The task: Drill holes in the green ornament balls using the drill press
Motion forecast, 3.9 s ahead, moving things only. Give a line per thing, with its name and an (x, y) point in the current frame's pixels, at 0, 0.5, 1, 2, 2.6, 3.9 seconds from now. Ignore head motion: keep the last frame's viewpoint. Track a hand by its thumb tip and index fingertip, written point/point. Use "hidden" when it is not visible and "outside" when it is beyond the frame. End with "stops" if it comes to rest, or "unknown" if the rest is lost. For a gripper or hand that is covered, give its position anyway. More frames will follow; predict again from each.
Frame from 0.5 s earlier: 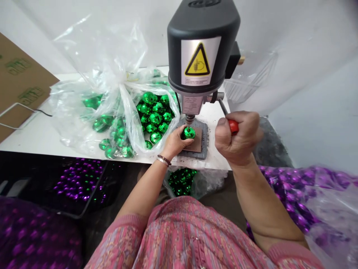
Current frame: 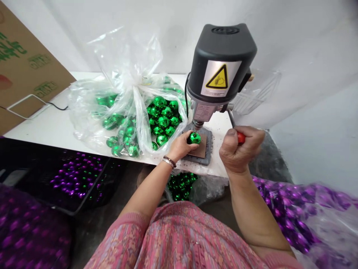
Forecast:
drill press lever with red knob: (240, 137) (264, 103) (265, 108) (266, 101) (275, 59) (276, 59)
green ornament ball: (195, 139) (191, 143) (194, 177) hidden hidden hidden
green ornament ball: (162, 140) (162, 140) (159, 133) (188, 143) (188, 146) (194, 139)
left hand: (197, 145)/(194, 131) (195, 151)/(194, 136) (167, 137)/(166, 133) (189, 142)/(190, 137) (188, 138)/(191, 141) (200, 145)/(195, 132)
right hand: (230, 133)/(231, 131) (252, 98)/(253, 106) (257, 98)/(259, 111) (252, 90)/(263, 101) (260, 48)/(274, 64) (264, 48)/(276, 63)

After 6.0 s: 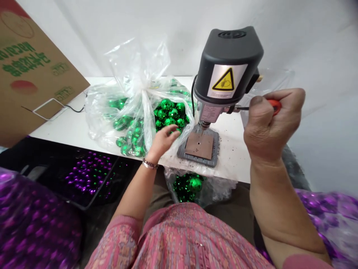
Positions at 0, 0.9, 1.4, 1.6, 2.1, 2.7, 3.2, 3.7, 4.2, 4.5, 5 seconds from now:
drill press lever with red knob: (273, 106) (285, 69) (284, 61) (285, 60) (276, 100) (249, 137) (250, 139) (274, 105) (273, 108) (277, 101) (286, 61)
green ornament ball: hidden (191, 139) (196, 137) (201, 140) (201, 140) (201, 140) (201, 141) (196, 173) hidden hidden hidden
green ornament ball: (165, 132) (165, 132) (165, 132) (165, 132) (165, 132) (165, 132) (165, 132) (165, 132) (166, 133) (182, 140) (193, 141)
left hand: (179, 135)/(180, 129) (196, 142)/(193, 135) (200, 142)/(196, 131) (202, 146)/(200, 132) (203, 147)/(200, 131) (204, 147)/(201, 132) (203, 148)/(201, 132) (186, 160)/(190, 145) (170, 137)/(167, 127) (185, 146)/(181, 130) (192, 138)/(190, 131)
right hand: (258, 100)/(261, 106) (264, 61)/(282, 74) (267, 49)/(282, 67) (269, 48)/(284, 65) (260, 92)/(271, 100) (237, 132)/(239, 129) (241, 131)/(242, 132) (260, 99)/(264, 107) (259, 100)/(259, 107) (264, 90)/(267, 101) (269, 49)/(281, 66)

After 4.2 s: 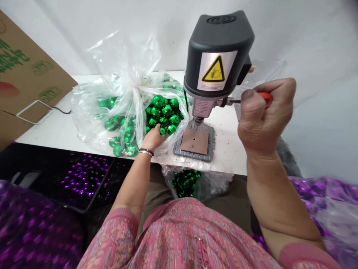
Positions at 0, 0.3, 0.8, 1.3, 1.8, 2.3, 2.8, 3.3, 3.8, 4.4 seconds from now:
drill press lever with red knob: (265, 99) (268, 92) (277, 49) (277, 48) (277, 50) (247, 123) (241, 132) (254, 119) (266, 96) (267, 93)
green ornament ball: (161, 131) (176, 137) (188, 137) (194, 134) (199, 135) (198, 135) (196, 136) (194, 136) (185, 190) hidden
green ornament ball: (171, 129) (171, 129) (171, 129) (171, 129) (171, 129) (171, 129) (171, 129) (171, 129) (166, 131) (177, 134)
left hand: (165, 135)/(161, 125) (180, 143)/(175, 127) (186, 134)/(185, 128) (195, 137)/(192, 130) (201, 141)/(198, 128) (202, 142)/(198, 129) (201, 142)/(198, 130) (201, 142)/(198, 131) (173, 131)/(173, 129) (179, 140)/(175, 123)
right hand: (250, 92)/(251, 99) (255, 80)/(258, 93) (258, 37)/(271, 55) (259, 35)/(275, 54) (258, 37)/(275, 55) (236, 117)/(238, 119) (231, 127)/(231, 124) (241, 112)/(241, 115) (252, 90)/(254, 98) (253, 84)/(255, 93)

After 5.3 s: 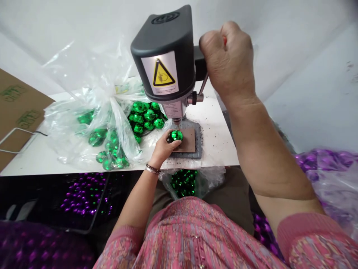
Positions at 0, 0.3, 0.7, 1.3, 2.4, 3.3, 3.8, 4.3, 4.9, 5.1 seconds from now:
drill press lever with red knob: (224, 40) (225, 40) (226, 48) (214, 123) (223, 84) (219, 92) (217, 94) (217, 94) (216, 109) (216, 116)
green ornament ball: (176, 136) (179, 135) (181, 136) (182, 135) (181, 165) hidden hidden hidden hidden hidden
green ornament ball: hidden hidden hidden hidden hidden (153, 148) (170, 147) (177, 137) (181, 135) (181, 136)
left hand: (180, 140)/(176, 131) (182, 142)/(179, 129) (184, 142)/(181, 128) (184, 143)/(180, 127) (177, 170)/(182, 152) (149, 147)/(153, 138) (171, 146)/(171, 143) (183, 140)/(178, 132) (186, 141)/(179, 127) (186, 142)/(179, 128)
right hand: (206, 30)/(222, 49) (207, 30)/(222, 48) (206, 42)/(223, 55) (202, 122)/(204, 118) (207, 80)/(214, 90) (204, 86)/(209, 93) (202, 87)/(208, 92) (203, 88)/(205, 93) (202, 103)/(207, 107) (203, 111)/(207, 113)

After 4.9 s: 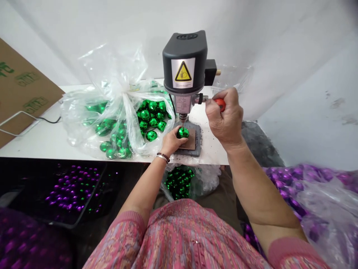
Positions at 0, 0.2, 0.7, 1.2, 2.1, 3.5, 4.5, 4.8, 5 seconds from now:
drill press lever with red knob: (219, 104) (218, 110) (215, 121) (216, 121) (223, 93) (227, 56) (216, 115) (214, 120) (214, 121)
green ornament ball: (152, 135) (152, 135) (152, 135) (152, 135) (153, 136) (179, 131) stops
left hand: (187, 139)/(182, 126) (188, 139)/(182, 127) (188, 139)/(184, 128) (187, 140)/(182, 127) (153, 140)/(154, 130) (183, 137)/(178, 127) (188, 140)/(183, 126) stops
right hand: (209, 98)/(211, 103) (208, 105)/(211, 108) (206, 117)/(209, 117) (207, 114)/(211, 116) (212, 88)/(218, 93) (217, 51)/(220, 63) (206, 113)/(209, 113) (205, 119)/(207, 116) (206, 119)/(208, 116)

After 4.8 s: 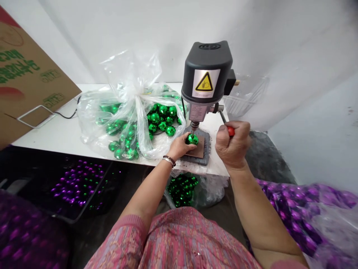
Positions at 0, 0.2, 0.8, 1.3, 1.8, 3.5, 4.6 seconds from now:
drill press lever with red knob: (230, 132) (229, 133) (246, 102) (245, 103) (244, 106) (232, 126) (248, 92)
green ornament ball: (192, 140) (192, 140) (185, 152) (195, 202) hidden hidden hidden
green ornament ball: (171, 131) (171, 131) (171, 131) (171, 130) (169, 130) (191, 140) (189, 143)
left hand: (196, 147)/(192, 133) (196, 147)/(191, 133) (191, 159)/(190, 145) (170, 135)/(172, 126) (171, 134)/(169, 125) (195, 147)/(190, 133) (193, 150)/(191, 137)
right hand: (220, 129)/(223, 126) (221, 129)/(223, 127) (236, 94)/(240, 103) (233, 98)/(237, 104) (233, 99)/(235, 106) (222, 123)/(225, 123) (237, 88)/(241, 98)

